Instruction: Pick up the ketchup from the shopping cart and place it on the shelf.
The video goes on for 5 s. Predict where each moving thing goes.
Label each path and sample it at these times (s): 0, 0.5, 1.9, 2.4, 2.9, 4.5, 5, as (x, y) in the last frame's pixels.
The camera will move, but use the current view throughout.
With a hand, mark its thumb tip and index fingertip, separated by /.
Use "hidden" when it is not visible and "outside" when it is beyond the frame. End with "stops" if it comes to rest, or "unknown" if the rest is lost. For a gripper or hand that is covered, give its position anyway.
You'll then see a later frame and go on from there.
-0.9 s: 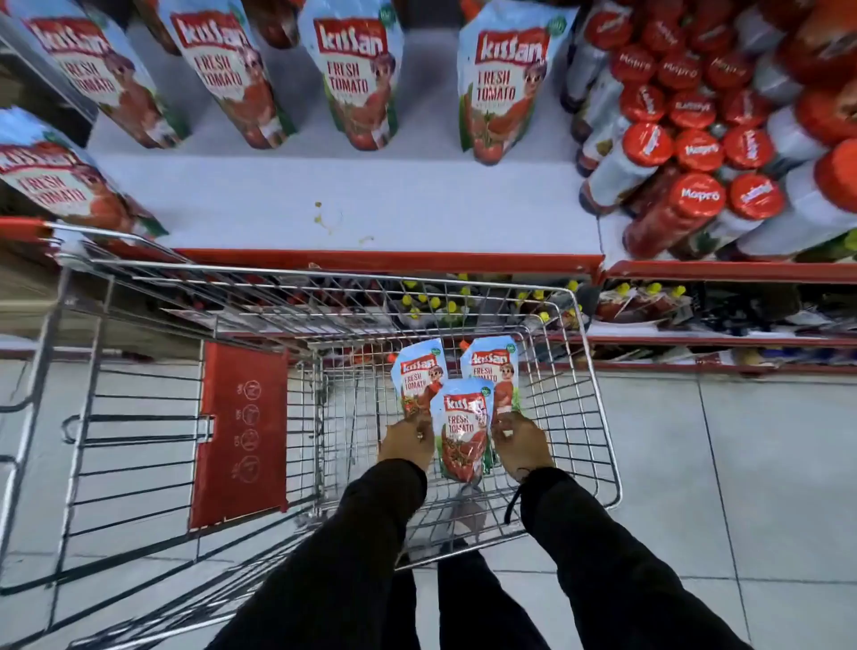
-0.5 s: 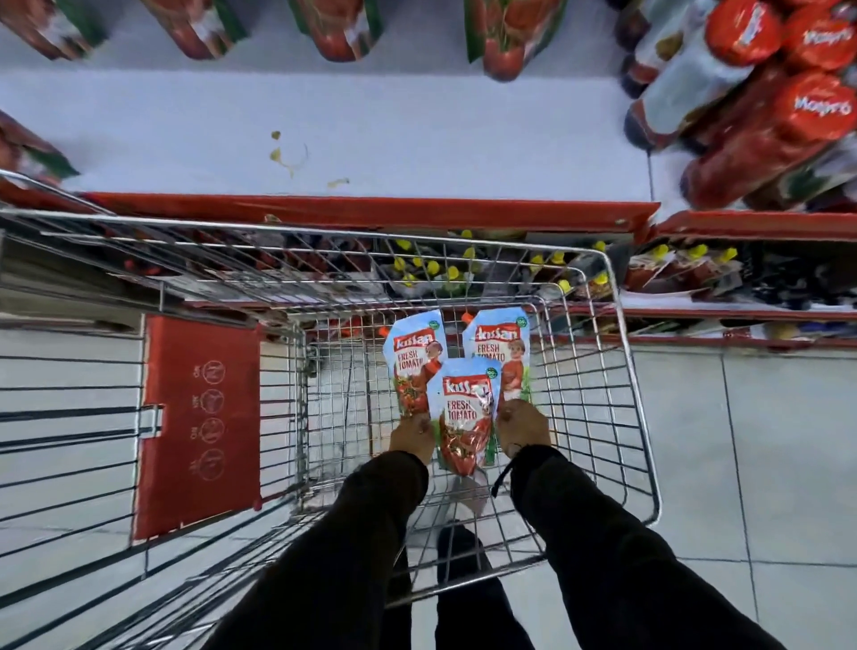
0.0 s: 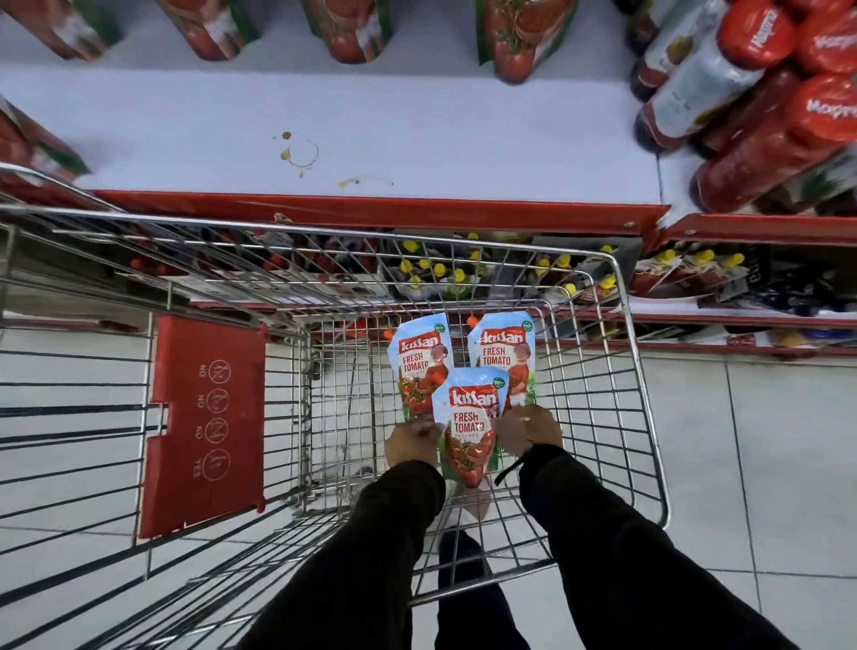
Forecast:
Kissan tomato ketchup pouch: (469, 425) (444, 411) (157, 92) (168, 110) (151, 118) stops
left hand: (440, 424)/(437, 427) (405, 414)/(403, 415) (28, 88)/(51, 94) (53, 107)/(75, 111) (35, 136)/outside (397, 370)/(398, 370) (384, 376)/(385, 374)
right hand: (492, 420)/(501, 421) (480, 427)/(479, 420) (181, 78)/(188, 82) (191, 106)/(201, 106) (213, 137)/(213, 110) (452, 354)/(450, 358) (457, 356)/(457, 360)

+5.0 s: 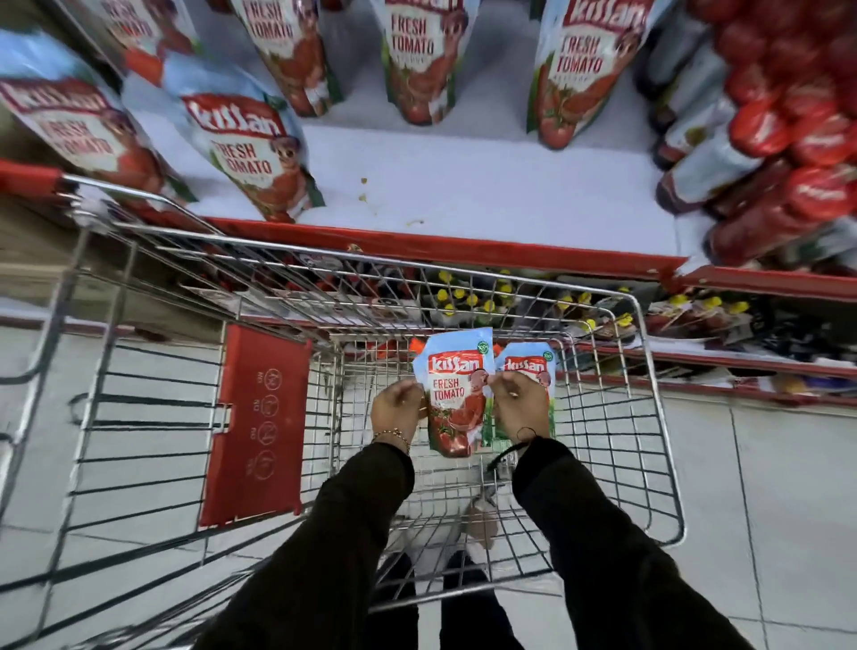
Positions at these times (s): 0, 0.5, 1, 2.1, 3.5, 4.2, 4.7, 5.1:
Kissan tomato ketchup pouch: (457, 391) (453, 353) (427, 191) (408, 161) stops
Kissan tomato ketchup pouch: (528, 375) (528, 375) (528, 375) (528, 375) (523, 386) (510, 382) (562, 339) (621, 194)
left hand: (421, 393)/(420, 392) (396, 353)/(399, 342) (359, 190)/(365, 176) (341, 167)/(338, 148) (497, 388)/(500, 394) (474, 379)/(473, 382) (507, 335)/(508, 331) (549, 186)/(545, 183)
right hand: (492, 378)/(490, 382) (500, 340)/(496, 338) (494, 179)/(496, 175) (470, 169)/(466, 163) (540, 392)/(547, 391) (549, 382)/(545, 378) (617, 343)/(609, 336) (695, 197)/(695, 190)

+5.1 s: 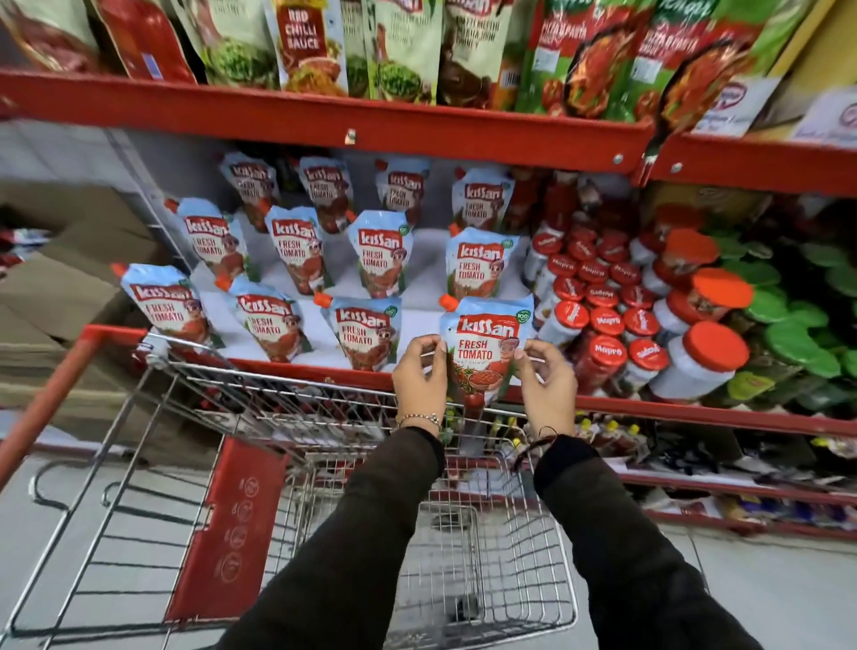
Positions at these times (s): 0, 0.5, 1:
Kissan tomato ketchup pouch: (482, 350) (479, 327) (476, 332)
left hand: (439, 345)/(439, 343) (437, 324)/(439, 323) (436, 331)/(436, 328)
right hand: (518, 352)/(517, 349) (511, 334)/(512, 329) (508, 343)/(509, 339)

